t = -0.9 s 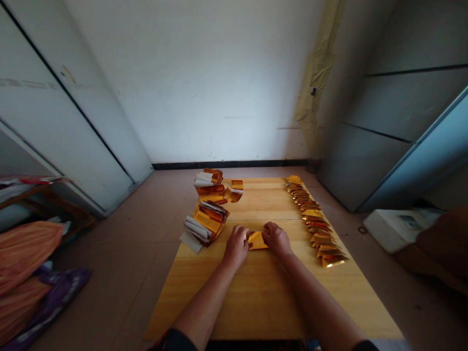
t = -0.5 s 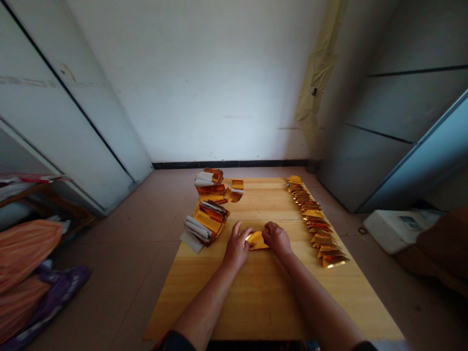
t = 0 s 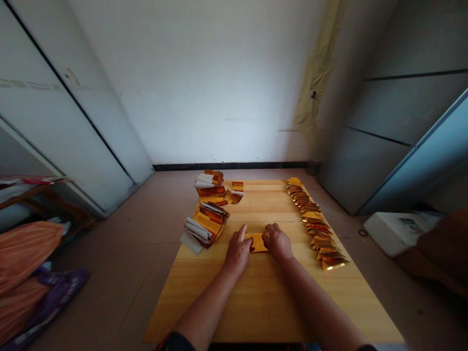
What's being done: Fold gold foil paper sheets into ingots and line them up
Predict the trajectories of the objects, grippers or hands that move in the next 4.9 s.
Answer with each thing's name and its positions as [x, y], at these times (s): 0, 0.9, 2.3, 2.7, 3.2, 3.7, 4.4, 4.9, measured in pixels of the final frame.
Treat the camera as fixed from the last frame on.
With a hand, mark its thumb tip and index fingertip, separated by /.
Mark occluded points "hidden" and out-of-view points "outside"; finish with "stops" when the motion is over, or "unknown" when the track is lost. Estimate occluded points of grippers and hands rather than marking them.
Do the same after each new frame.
left hand: [249, 245]/[254, 244] [253, 247]/[254, 241] [248, 235]/[251, 235] [248, 234]/[249, 226] [246, 234]/[250, 229] [248, 233]/[250, 234] [248, 232]/[248, 233] [252, 235]/[253, 233]
right hand: [266, 233]/[266, 233] [261, 245]/[263, 233] stops

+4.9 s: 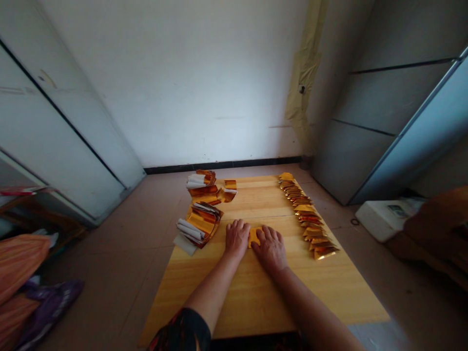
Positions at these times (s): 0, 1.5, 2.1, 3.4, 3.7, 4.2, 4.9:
left hand: [246, 231]/[248, 230] [245, 245]/[250, 234] [245, 245]/[250, 234] [246, 238]/[247, 237] [246, 232]/[244, 235] stops
right hand: [255, 241]/[256, 232] [273, 239]/[267, 229] [249, 245]/[256, 227] [263, 240]/[260, 237] [262, 231]/[264, 235] stops

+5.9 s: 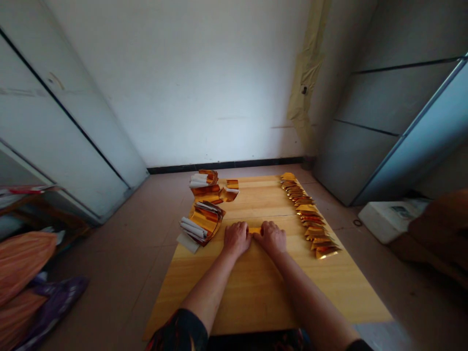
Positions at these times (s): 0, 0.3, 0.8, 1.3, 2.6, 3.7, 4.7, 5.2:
right hand: [257, 233]/[263, 231] [257, 234]/[263, 230] [271, 234]/[266, 231] [271, 235]/[264, 227] [269, 239]/[265, 229] [261, 238]/[259, 241] [262, 237]/[259, 238] [264, 233]/[265, 238]

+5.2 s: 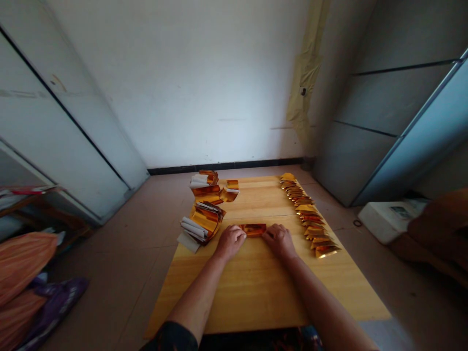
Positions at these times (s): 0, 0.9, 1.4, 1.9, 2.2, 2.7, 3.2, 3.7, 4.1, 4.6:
left hand: [244, 234]/[246, 237] [243, 233]/[243, 238] [244, 232]/[240, 235] [244, 232]/[239, 234] [243, 233]/[239, 230] [244, 233]/[246, 235] [243, 242]/[247, 236] [243, 242]/[248, 235] [242, 242]/[247, 235] [244, 245]/[249, 238]
right hand: [264, 233]/[265, 237] [262, 232]/[264, 233] [263, 231]/[265, 233] [264, 231]/[266, 234] [265, 231]/[265, 231] [265, 231]/[263, 231] [254, 232]/[262, 231] [258, 234]/[263, 232] [267, 234]/[265, 233] [269, 230]/[265, 228]

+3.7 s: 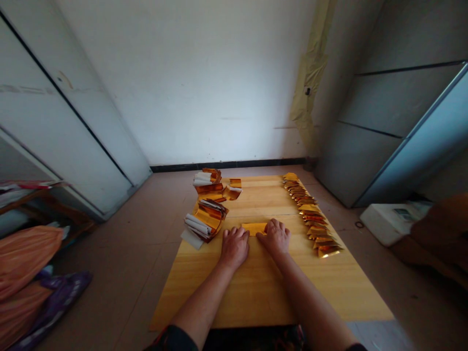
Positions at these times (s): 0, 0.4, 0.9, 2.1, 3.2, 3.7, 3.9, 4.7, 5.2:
gold foil paper sheet: [254, 229] [254, 228] [255, 229] [255, 229] [254, 231] [255, 230] [254, 231] [255, 236] [256, 239]
left hand: [245, 240]/[250, 233] [245, 240]/[250, 233] [246, 243]/[252, 237] [245, 243]/[252, 235] [247, 245]/[251, 245] [244, 241]/[247, 243] [241, 238]/[242, 235] [242, 247]/[252, 240] [246, 251]/[253, 246]
right hand: [260, 232]/[266, 231] [269, 232]/[267, 232] [271, 229]/[267, 227] [266, 233]/[263, 225] [264, 235]/[262, 231] [266, 236]/[262, 234] [265, 237]/[263, 235] [263, 250]/[262, 239] [264, 256]/[263, 240]

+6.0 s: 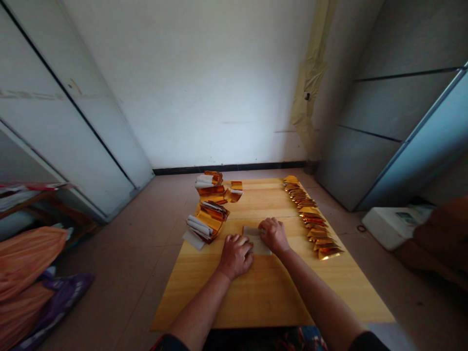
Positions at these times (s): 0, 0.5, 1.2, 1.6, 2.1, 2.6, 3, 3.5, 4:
left hand: [251, 254]/[254, 248] [248, 251]/[250, 253] [247, 250]/[254, 242] [247, 250]/[254, 241] [248, 252]/[256, 244] [243, 255]/[252, 248] [240, 252]/[242, 254] [256, 257]/[260, 249] [254, 250]/[256, 246]
right hand: [264, 233]/[260, 230] [259, 245]/[255, 242] [259, 244]/[257, 242] [268, 244]/[265, 242] [275, 245]/[268, 238] [268, 258]/[262, 246] [267, 258]/[261, 246] [267, 257]/[261, 245] [266, 250]/[263, 246]

